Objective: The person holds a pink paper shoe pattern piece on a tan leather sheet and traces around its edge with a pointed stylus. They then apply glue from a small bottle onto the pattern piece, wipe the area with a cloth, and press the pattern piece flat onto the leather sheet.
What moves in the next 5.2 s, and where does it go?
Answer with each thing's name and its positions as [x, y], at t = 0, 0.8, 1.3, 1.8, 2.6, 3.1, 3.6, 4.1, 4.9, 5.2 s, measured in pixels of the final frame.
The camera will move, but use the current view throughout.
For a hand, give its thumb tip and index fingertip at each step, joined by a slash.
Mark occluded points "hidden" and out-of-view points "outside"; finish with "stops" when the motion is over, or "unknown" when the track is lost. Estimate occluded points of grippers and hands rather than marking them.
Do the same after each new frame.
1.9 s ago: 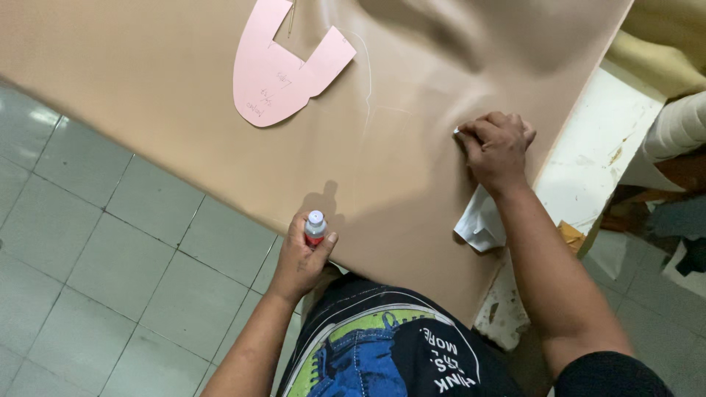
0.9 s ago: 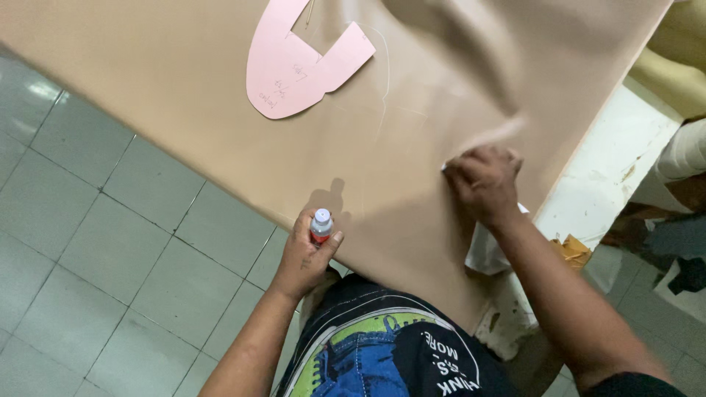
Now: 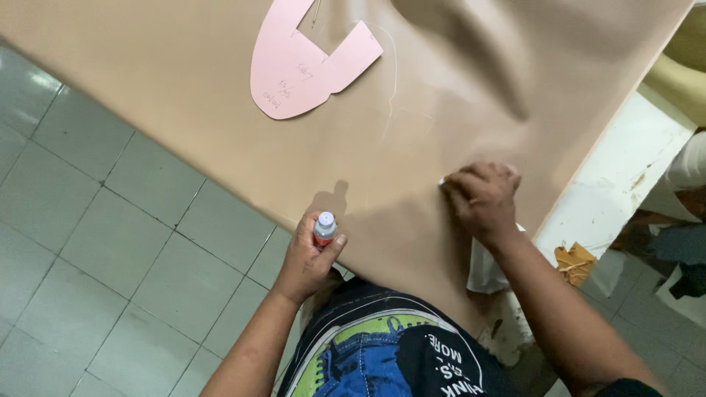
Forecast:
small bottle with red label: [324, 229] [326, 231] [327, 229] [357, 223] [360, 218] [312, 205] [319, 214] stops
white cloth: [484, 265] [481, 258] [471, 248] [411, 252] [389, 251] [439, 211] [432, 233] [451, 251] [434, 199] [434, 191]
left hand: [343, 238]/[330, 221] [344, 240]/[330, 222] [344, 243]/[329, 218] [358, 239]/[354, 203] [354, 227]/[367, 202] [335, 217]/[312, 192] [339, 224]/[317, 200] [337, 225]/[319, 202] stops
right hand: [448, 184]/[451, 180] [436, 181]/[439, 177] [421, 170]/[420, 168] [394, 216]/[386, 211] [388, 219]/[379, 216] [427, 143]/[429, 138] [420, 167]/[420, 162] [449, 192]/[449, 186] [411, 120]/[414, 117] [416, 112]/[408, 110]

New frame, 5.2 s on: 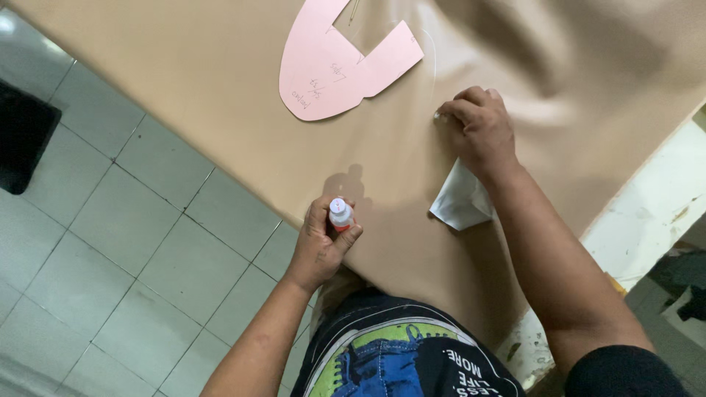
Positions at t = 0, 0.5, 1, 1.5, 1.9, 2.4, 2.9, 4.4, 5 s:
small bottle with red label: [341, 215] [339, 212] [346, 205] [349, 199] [350, 197] [354, 201] [353, 204] [355, 216] [356, 214]
white cloth: [460, 200] [456, 213] [455, 242] [455, 245] [459, 270] [477, 299] [497, 287] [513, 272] [503, 274]
left hand: [360, 229]/[347, 206] [358, 226]/[344, 201] [364, 219]/[350, 195] [368, 212]/[351, 187] [370, 210]/[352, 184] [372, 215]/[356, 189] [370, 218]/[356, 193] [369, 226]/[356, 200] [371, 225]/[357, 198]
right hand: [448, 118]/[441, 115] [433, 141]/[424, 138] [421, 184]/[413, 179] [417, 188]/[408, 184] [415, 216]/[406, 212] [426, 247]/[420, 243] [481, 234]/[467, 227] [514, 236]/[516, 233] [502, 249]/[496, 241]

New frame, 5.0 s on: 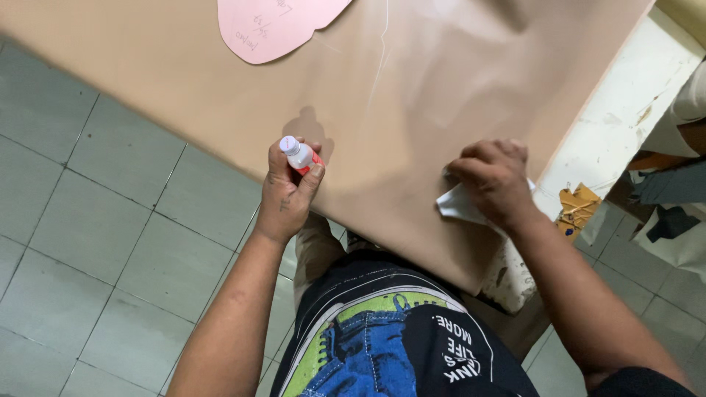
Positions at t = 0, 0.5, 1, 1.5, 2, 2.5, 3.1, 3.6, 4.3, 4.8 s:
small bottle with red label: [301, 157] [300, 156] [300, 154] [301, 153] [257, 130] [126, 11] stops
white cloth: [463, 203] [467, 201] [457, 181] [442, 175] [482, 155] [247, 91] [403, 165] [403, 152] [405, 172] [407, 185]
left hand: [320, 167]/[301, 141] [318, 167]/[299, 143] [316, 169]/[302, 144] [315, 172]/[306, 147] [285, 149]/[267, 122] [175, 42]/[145, 7] [184, 111]/[151, 81] [226, 119]/[206, 84] [227, 121]/[210, 82] [228, 116]/[213, 74]
right hand: [460, 178]/[453, 171] [480, 150]/[473, 147] [457, 108]/[454, 106] [412, 111]/[410, 110] [512, 108]/[511, 101] [260, 72]/[256, 68] [420, 84]/[419, 74] [414, 67]/[419, 59] [410, 93]/[410, 85] [404, 103]/[400, 93]

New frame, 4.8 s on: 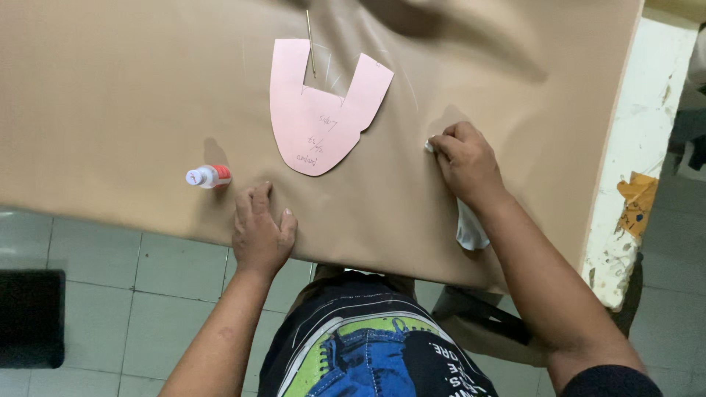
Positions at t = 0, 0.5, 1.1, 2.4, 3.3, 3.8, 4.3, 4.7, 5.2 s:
pink paper shoe pattern: [319, 119] [320, 118] [315, 139] [473, 204] [601, 173] [519, 169] [485, 174] [484, 177] [488, 182]
white cloth: [470, 224] [422, 202] [238, 62] stops
thin metal stylus: [311, 44] [311, 44] [306, 25] hidden [641, 240] [601, 188] [561, 135] [567, 141] [574, 158]
left hand: [288, 215]/[266, 185] [325, 136]/[268, 98] [322, 164]/[279, 119] [402, 234]/[395, 201] [404, 209]/[393, 175] [387, 221]/[375, 188] [402, 228]/[390, 192] [440, 223]/[428, 177] [440, 227]/[431, 181]
right hand: [437, 152]/[431, 146] [433, 139]/[431, 129] [295, 23]/outside [527, 196]/[527, 188] [673, 204]/[679, 202] [587, 151]/[591, 141] [540, 139]/[551, 120] [543, 151]/[562, 133] [545, 164]/[566, 159]

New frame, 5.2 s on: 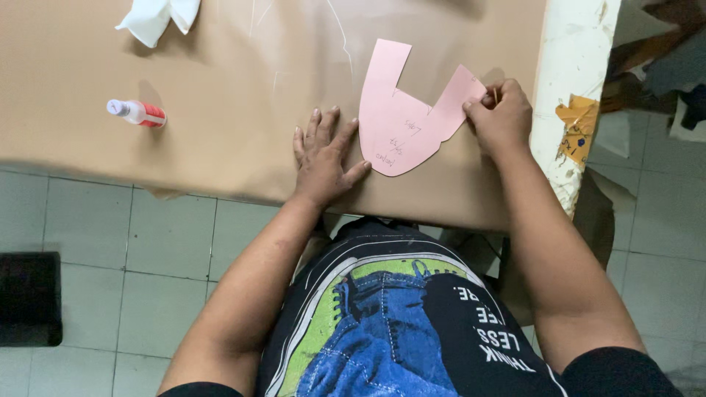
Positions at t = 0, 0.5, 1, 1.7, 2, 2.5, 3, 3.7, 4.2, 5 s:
thin metal stylus: [495, 96] [493, 103] [495, 113] [494, 117] [498, 119] [503, 118] [497, 117] [498, 120] [496, 119] hidden
left hand: [368, 168]/[355, 123] [365, 167]/[356, 134] [366, 170]/[359, 138] [366, 174]/[355, 138] [368, 177]/[356, 139] [369, 177]/[358, 142] [367, 177]/[359, 139] [365, 175]/[358, 139] [365, 175]/[363, 143] [366, 174]/[364, 143]
right hand: [468, 104]/[488, 97] [468, 110]/[486, 106] [475, 117]/[487, 105] [465, 128]/[488, 109] [468, 130]/[490, 112] [471, 130]/[492, 111] [470, 129]/[489, 111] [471, 130]/[487, 108] [470, 130]/[487, 109] [449, 143]/[492, 103]

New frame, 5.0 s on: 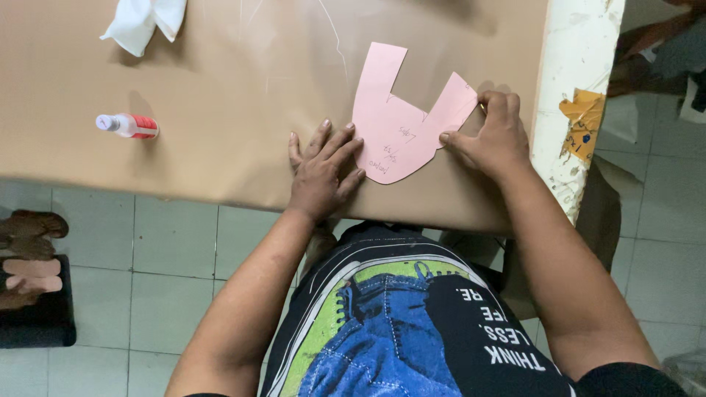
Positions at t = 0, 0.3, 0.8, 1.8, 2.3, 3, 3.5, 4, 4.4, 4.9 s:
pink paper shoe pattern: [402, 129] [398, 128] [398, 127] [401, 124] [388, 120] stops
thin metal stylus: hidden hidden hidden [498, 105] [355, 121] [363, 63] [382, 39] [416, 47] [422, 47] [404, 93]
left hand: [362, 173]/[359, 142] [362, 172]/[363, 143] [363, 175]/[364, 146] [378, 156]/[383, 134] [400, 186]/[394, 148] [397, 145]/[381, 108] [390, 132]/[374, 72] [382, 132]/[386, 82] [371, 171]/[385, 84] [379, 155]/[383, 86]
right hand: [444, 139]/[486, 97] [445, 140]/[485, 98] [446, 140]/[486, 98] [471, 115]/[489, 95] [359, 111]/[358, 110] [359, 64]/[363, 65] [380, 31]/[384, 32] [415, 34]/[417, 38] [427, 39]/[429, 40] [412, 92]/[413, 89]

